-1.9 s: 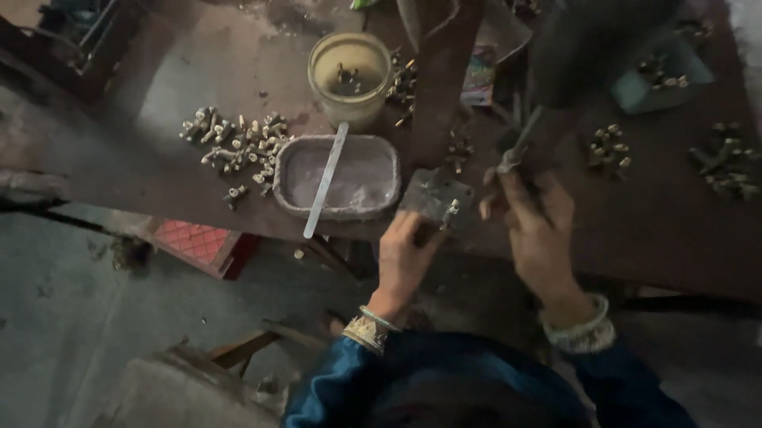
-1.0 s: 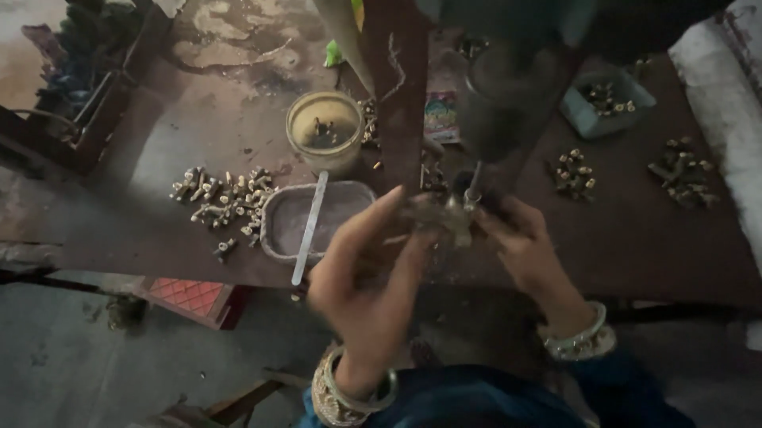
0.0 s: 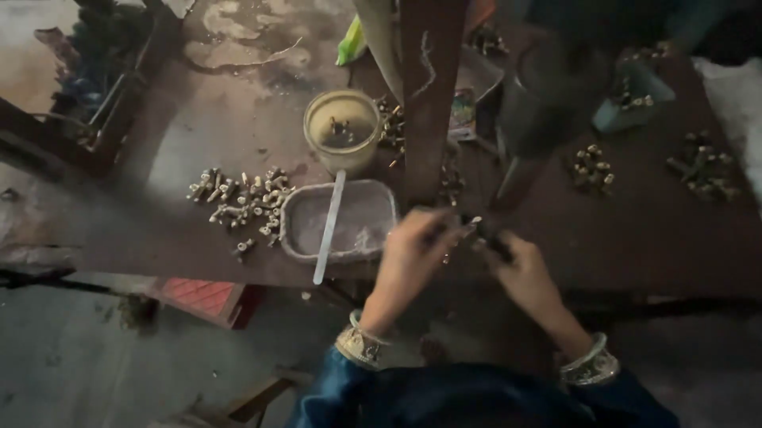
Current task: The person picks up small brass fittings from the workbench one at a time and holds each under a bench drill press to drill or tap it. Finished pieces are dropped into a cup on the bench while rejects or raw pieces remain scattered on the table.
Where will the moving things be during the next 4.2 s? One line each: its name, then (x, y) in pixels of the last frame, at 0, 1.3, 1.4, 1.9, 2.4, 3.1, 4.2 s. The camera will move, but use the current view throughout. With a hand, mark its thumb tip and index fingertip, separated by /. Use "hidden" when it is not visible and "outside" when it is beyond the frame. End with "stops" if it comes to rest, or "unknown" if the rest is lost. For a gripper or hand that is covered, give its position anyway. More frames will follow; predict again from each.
dark holder block: (493, 243) (527, 211) (526, 210) (516, 211) (511, 207) (504, 204) (513, 210)
small brass fitting: (472, 226) (505, 201) (505, 200) (499, 204) (495, 198) (489, 195) (498, 200)
small brass fitting: hidden hidden hidden hidden (421, 233) (454, 239) (454, 239)
left hand: (451, 235)/(450, 213) (314, 235)/(306, 220) (257, 224)/(251, 216) (262, 177)/(250, 183) (412, 256)/(417, 240) (246, 177)/(246, 179) (375, 222)/(378, 218)
right hand: (480, 248)/(477, 234) (509, 211)/(502, 205) (512, 206)/(501, 203) (501, 210)/(489, 205) (497, 208)/(488, 205) (489, 207)/(481, 204) (484, 226)/(480, 202)

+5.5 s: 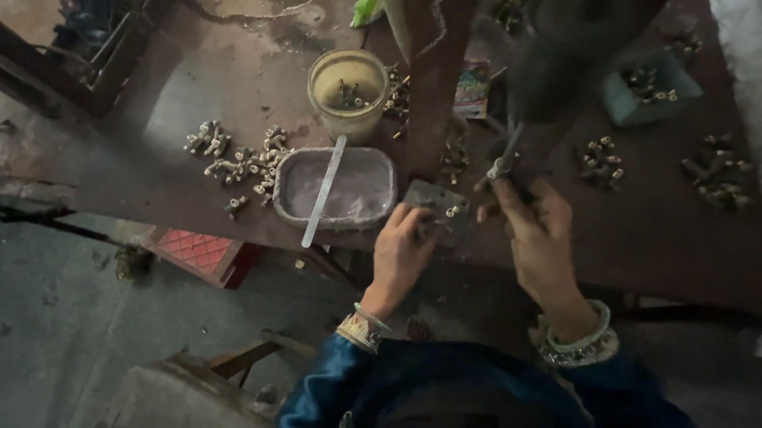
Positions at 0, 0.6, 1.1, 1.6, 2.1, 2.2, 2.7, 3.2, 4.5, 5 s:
dark holder block: (517, 185) (517, 195) (514, 201) (508, 203) (475, 241) (477, 236) (498, 210) (511, 193) (517, 182) (521, 185)
small brass fitting: (498, 170) (499, 178) (481, 190) (465, 201) (451, 211) (402, 149) hidden hidden hidden hidden
small brass fitting: (452, 212) (452, 212) (452, 212) (452, 212) (452, 212) (452, 212) (472, 206) (498, 171) (508, 166) (506, 170)
left hand: (433, 231)/(430, 212) (417, 232)/(408, 212) (461, 217)/(455, 198) (464, 207)/(478, 181) (442, 221)/(445, 193) (399, 170)/(396, 146) (476, 215)/(474, 185) (446, 191)/(423, 158) (233, 175)/(225, 162) (439, 226)/(427, 203)
right hand: (501, 183)/(488, 178) (499, 192)/(489, 185) (497, 199)/(489, 193) (496, 205)/(488, 190) (460, 256)/(462, 233) (472, 247)/(471, 232) (483, 221)/(486, 200) (489, 194)/(491, 200) (499, 185)/(493, 180) (504, 187)/(499, 175)

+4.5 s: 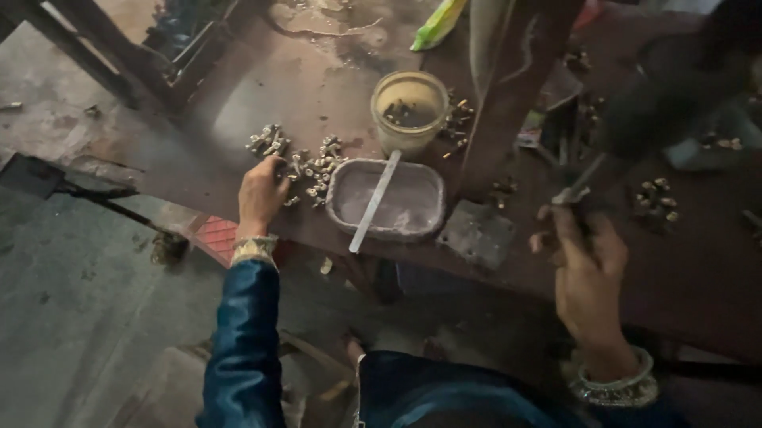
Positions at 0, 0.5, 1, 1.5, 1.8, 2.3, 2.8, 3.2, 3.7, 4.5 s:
dark holder block: (580, 214) (584, 218) (582, 223) (581, 217) (569, 211) (573, 216) (570, 217) (572, 218) (572, 216) (564, 223)
small brass fitting: (568, 197) (566, 202) (564, 210) (567, 205) (557, 195) (560, 201) (557, 201) (558, 201) (557, 199) (546, 201)
left hand: (288, 174)/(283, 161) (484, 248)/(475, 224) (286, 162)/(285, 155) (281, 126)/(280, 125) (281, 124)/(277, 123) (404, 177)/(404, 160) (420, 193)/(424, 182) (452, 250)/(450, 241) (473, 256)/(471, 243) (507, 223)/(496, 178)
right hand: (560, 214)/(554, 209) (565, 217)/(561, 205) (562, 220)/(554, 214) (559, 220)/(552, 213) (540, 219)/(537, 197) (554, 213)/(546, 204) (553, 214)/(544, 206) (554, 211)/(546, 206) (553, 213)/(543, 207) (545, 219)/(534, 215)

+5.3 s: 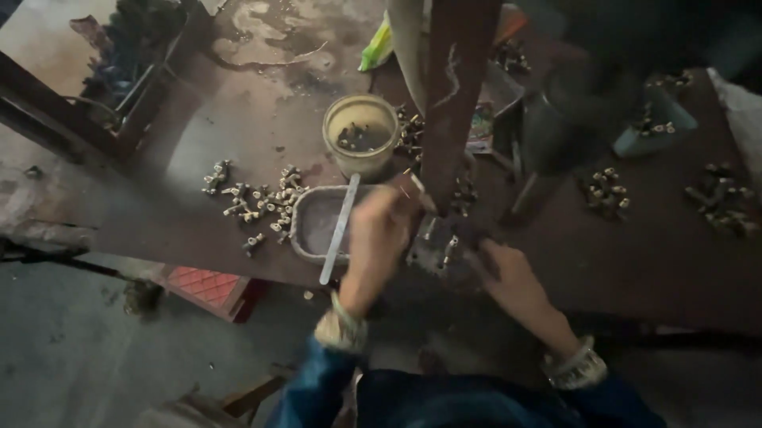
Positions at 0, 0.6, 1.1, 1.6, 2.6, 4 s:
dark holder block: (476, 250) (514, 235) (530, 211) (533, 212) (529, 217) (517, 219)
small brass fitting: (451, 246) (498, 216) (512, 200) (521, 200) (516, 202) (511, 203)
left hand: (406, 200)/(416, 190) (500, 234)/(495, 200) (385, 231)/(384, 210) (237, 204)/(228, 192) (447, 251)/(447, 230) (377, 221)/(376, 207)
right hand: (468, 264)/(471, 253) (507, 236)/(499, 214) (526, 238)/(521, 203) (515, 235)/(508, 212) (510, 220)/(505, 213) (498, 234)/(483, 210)

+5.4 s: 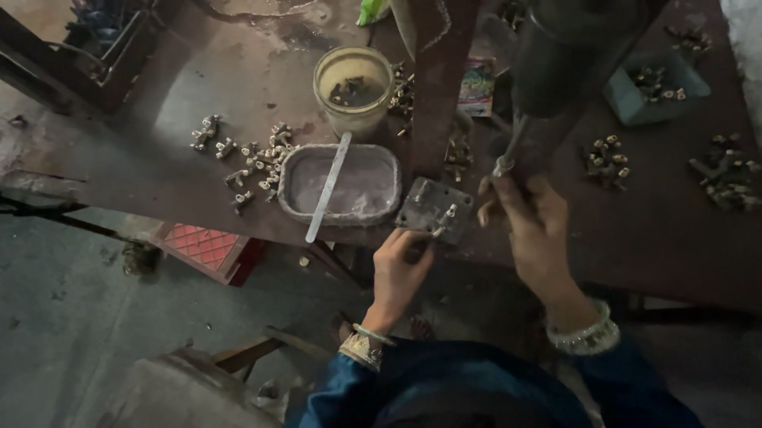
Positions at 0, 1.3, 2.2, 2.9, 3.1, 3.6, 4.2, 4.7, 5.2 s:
dark holder block: (518, 184) (511, 185) (463, 211) (513, 187) (515, 182) (521, 176) (520, 187) (510, 181) (507, 172)
small brass fitting: (502, 166) (494, 168) (326, 72) hidden hidden hidden hidden hidden hidden
small brass fitting: (450, 213) hidden hidden (496, 167) (499, 160) (511, 161) (514, 176) (498, 168) (489, 167)
small brass fitting: hidden hidden hidden hidden hidden hidden (265, 155) (420, 235) (465, 219)
left hand: (432, 246)/(428, 234) (436, 182)/(413, 131) (342, 99)/(324, 65) (500, 179)/(493, 145) (437, 179)/(430, 150) (228, 153)/(223, 147) (270, 164)/(268, 149) (442, 247)/(446, 242) (444, 246)/(469, 226)
right hand: (504, 179)/(493, 178) (497, 185)/(489, 181) (465, 236)/(459, 214) (502, 192)/(495, 185) (501, 180)/(497, 178) (513, 183)/(508, 170) (501, 215)/(487, 172) (505, 178)/(493, 169) (495, 178)/(480, 177)

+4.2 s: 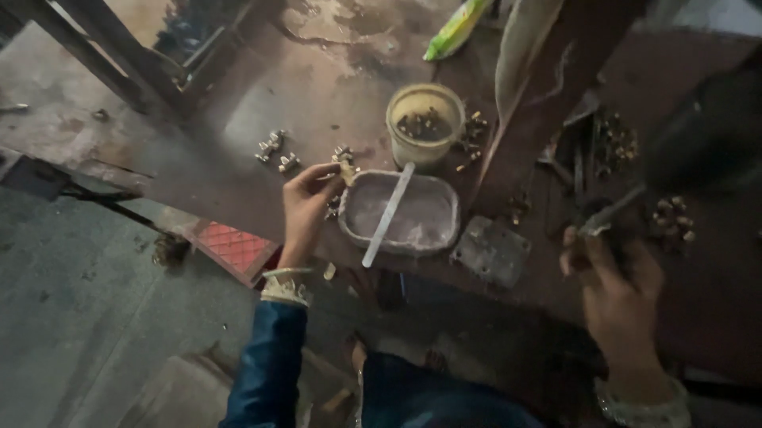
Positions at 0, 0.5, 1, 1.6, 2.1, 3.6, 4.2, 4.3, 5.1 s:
dark holder block: (607, 240) (597, 232) (599, 223) (589, 233) (605, 236) (605, 231) (608, 229) (602, 235) (561, 248)
small brass fitting: (593, 226) (581, 217) (580, 216) (571, 214) (587, 220) (590, 217) (592, 211) (587, 219) (542, 230)
small brass fitting: (346, 171) (493, 273) (546, 264) (513, 247) stops
left hand: (339, 178)/(338, 163) (500, 285)/(501, 280) (503, 284)/(532, 268) (537, 300)/(543, 290) (432, 208)/(434, 199) (490, 267)/(490, 251) (496, 240)/(496, 214) (489, 245)/(480, 216) (475, 228)/(487, 212)
right hand: (579, 265)/(573, 220) (591, 228)/(579, 217) (586, 228)/(568, 225) (562, 233)/(549, 225) (584, 247)/(577, 222) (589, 227)/(582, 221) (593, 225)/(585, 220) (585, 234)/(577, 221) (543, 248)/(532, 242)

